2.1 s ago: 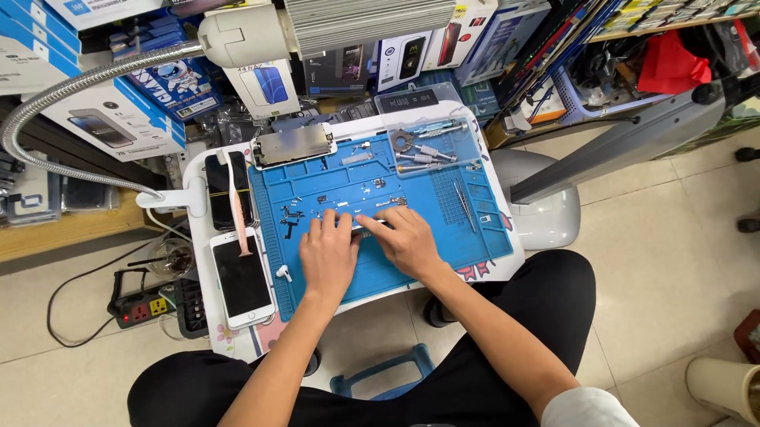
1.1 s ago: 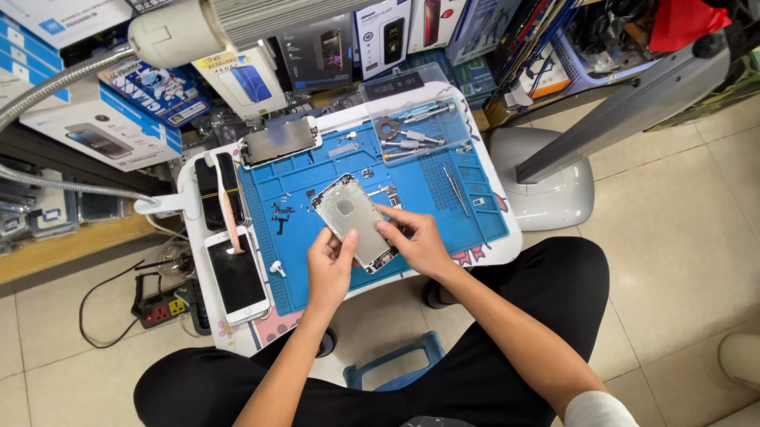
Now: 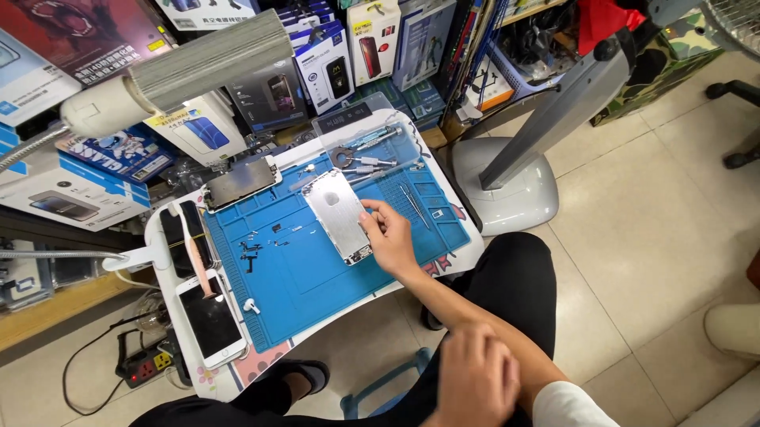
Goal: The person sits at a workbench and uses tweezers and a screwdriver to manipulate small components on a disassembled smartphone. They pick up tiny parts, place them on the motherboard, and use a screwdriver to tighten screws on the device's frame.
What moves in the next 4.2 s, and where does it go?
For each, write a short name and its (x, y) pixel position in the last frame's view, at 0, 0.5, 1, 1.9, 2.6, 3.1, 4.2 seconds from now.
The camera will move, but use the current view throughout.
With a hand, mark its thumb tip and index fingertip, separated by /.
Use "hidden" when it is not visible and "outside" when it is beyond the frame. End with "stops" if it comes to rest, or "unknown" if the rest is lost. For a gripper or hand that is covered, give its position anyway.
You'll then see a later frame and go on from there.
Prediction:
silver phone back housing: (341, 215) (341, 221) (356, 207) (351, 206) (283, 248) (318, 254) (313, 243)
curved metal tweezers: (414, 204) (414, 204) (414, 204) (414, 204) (408, 196) (403, 190) (315, 179)
left hand: (510, 352)/(495, 357) (510, 360)/(499, 352) (485, 369)/(484, 347) (492, 389)/(490, 384) (285, 261)/(284, 252) (308, 261)/(313, 259) (306, 249)/(306, 248)
right hand: (363, 213)/(358, 205) (363, 219)/(358, 209) (378, 205)/(374, 197) (376, 205)/(373, 197) (365, 209)/(367, 208) (412, 201)/(419, 198) (322, 177)/(324, 174)

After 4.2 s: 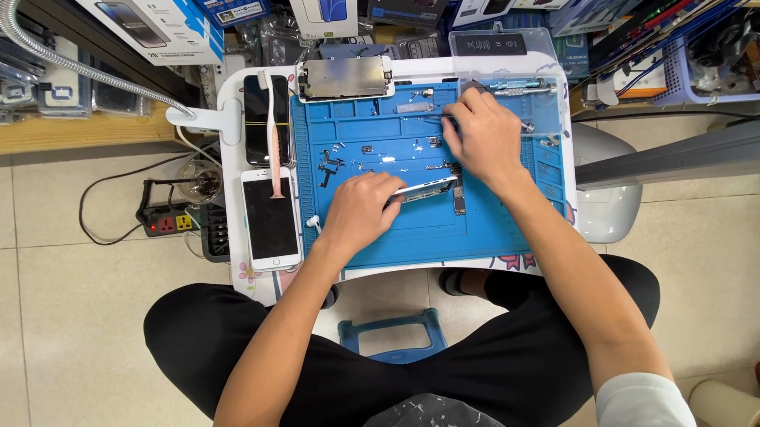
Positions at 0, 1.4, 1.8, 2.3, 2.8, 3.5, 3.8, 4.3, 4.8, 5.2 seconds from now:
silver phone back housing: (411, 191) (425, 203) (432, 204) (431, 206) (429, 208) (416, 211) (414, 208) (424, 201) (418, 210) (416, 212)
curved metal tweezers: (442, 117) (454, 194) (460, 196) (464, 195) (476, 196) (445, 209) (445, 206) (455, 200) (454, 204) (447, 200)
left hand: (400, 195)/(401, 194) (418, 192)/(431, 188) (418, 197)/(429, 190) (417, 197)/(427, 190) (415, 193)/(423, 189) (416, 199)/(424, 199) (418, 199)/(425, 198) (420, 192)/(427, 190) (422, 196)/(421, 197) (414, 195)/(416, 199)
right hand: (446, 116)/(449, 114) (447, 190)/(443, 190) (450, 193)/(444, 195) (453, 193)/(447, 193) (466, 191)/(460, 187) (425, 201)/(425, 199) (427, 203)/(427, 199) (425, 198)/(427, 193) (432, 199)/(427, 196) (421, 195)/(420, 195)

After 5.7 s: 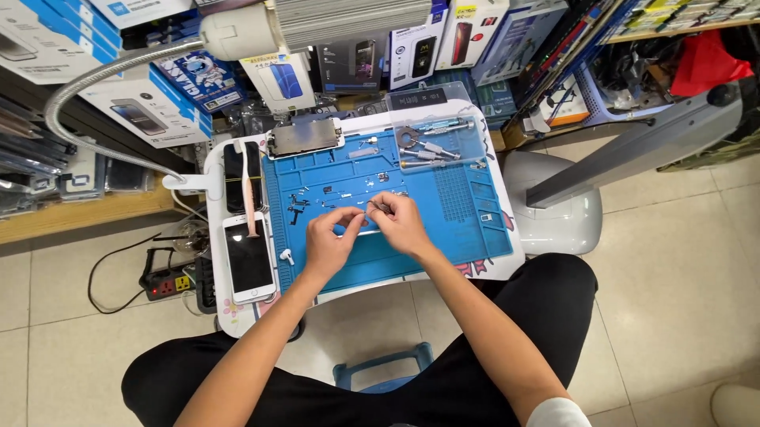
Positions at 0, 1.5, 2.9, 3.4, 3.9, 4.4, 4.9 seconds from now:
curved metal tweezers: (382, 209) (380, 217) (379, 222) (379, 221) (409, 227) (416, 254) (397, 248)
left hand: (362, 215)/(367, 214) (359, 208)/(365, 209) (361, 211)/(365, 212) (361, 209)/(366, 208) (364, 231)/(365, 222) (357, 232)/(357, 230) (354, 230)/(356, 223)
right hand: (370, 210)/(370, 217) (371, 206)/(367, 205) (367, 213)/(371, 210) (368, 210)/(370, 208) (397, 213)/(400, 214) (404, 237)/(401, 242) (402, 233)/(385, 231)

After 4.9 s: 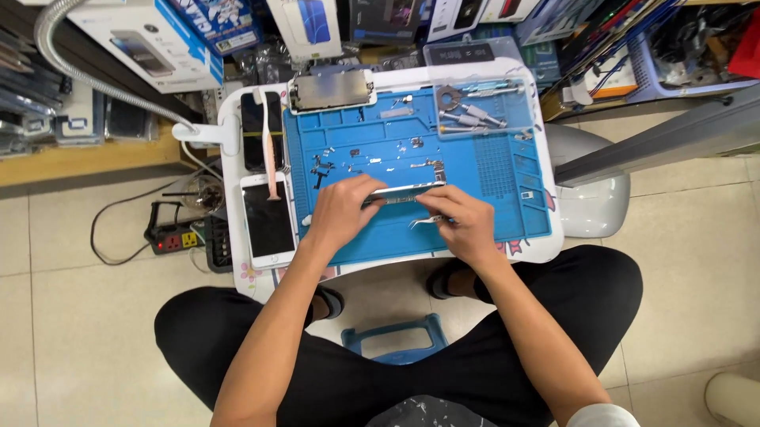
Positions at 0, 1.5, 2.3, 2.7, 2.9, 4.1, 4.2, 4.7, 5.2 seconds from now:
curved metal tweezers: (432, 221) (392, 217) (406, 224) (403, 227) (402, 226) (469, 176) (472, 168) (487, 136) (475, 121)
left hand: (384, 198)/(387, 191) (370, 202)/(374, 180) (371, 204)/(374, 188) (375, 205)/(373, 190) (374, 205)/(372, 190) (378, 206)/(374, 184) (379, 202)/(375, 185) (383, 197)/(379, 193) (389, 194)/(387, 189)
right hand: (437, 205)/(421, 202) (397, 205)/(385, 205) (404, 213)/(399, 209) (402, 216)/(399, 215) (401, 215)/(398, 214) (460, 176)/(464, 162) (466, 172)/(468, 160) (476, 139)/(469, 133) (495, 130)/(468, 114)

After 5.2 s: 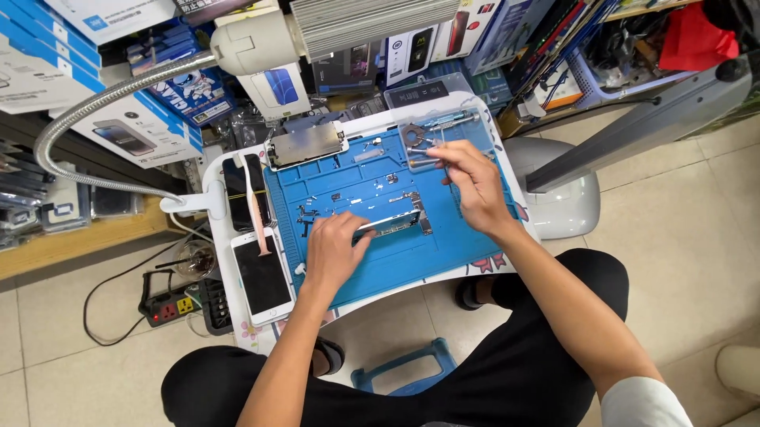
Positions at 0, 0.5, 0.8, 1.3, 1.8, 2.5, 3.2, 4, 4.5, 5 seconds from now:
curved metal tweezers: (435, 155) (425, 132) (394, 136) (390, 145) (388, 145) (385, 148) (421, 191) (412, 199) (417, 202) (421, 201)
left hand: (371, 230)/(369, 226) (373, 234)/(372, 229) (373, 220)/(370, 223) (372, 216)/(380, 220) (372, 215)/(377, 222) (371, 215)/(375, 206) (377, 217)/(375, 202) (377, 222)/(383, 222) (378, 219)/(382, 215) (377, 218)/(381, 214)
right hand: (454, 160)/(428, 150) (405, 133)/(397, 132) (378, 141)/(380, 140) (376, 153)/(375, 150) (376, 156)/(374, 152) (374, 156)/(374, 153) (404, 200)/(399, 202) (397, 208)/(393, 213) (402, 207)/(399, 204) (400, 208)/(399, 209)

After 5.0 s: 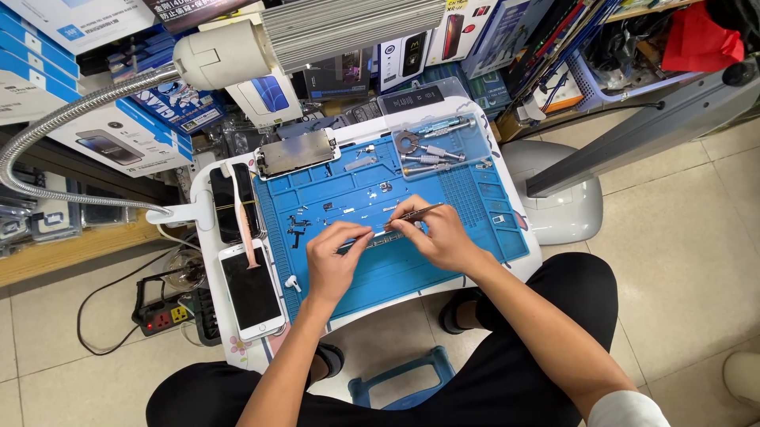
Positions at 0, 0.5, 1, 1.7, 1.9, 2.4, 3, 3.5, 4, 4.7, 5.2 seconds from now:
curved metal tweezers: (414, 215) (409, 221) (424, 229) (416, 234) (411, 241) (413, 251) (413, 252) (413, 253) (412, 249) (413, 242) (404, 242)
right hand: (393, 221)/(391, 222) (388, 226)/(387, 223) (397, 232)/(396, 232) (386, 231)/(383, 232) (384, 233)/(379, 237) (385, 236)/(378, 243) (387, 238)/(377, 245) (386, 240)/(375, 245) (382, 238)/(375, 243) (381, 232)/(375, 234) (382, 233)/(373, 235)

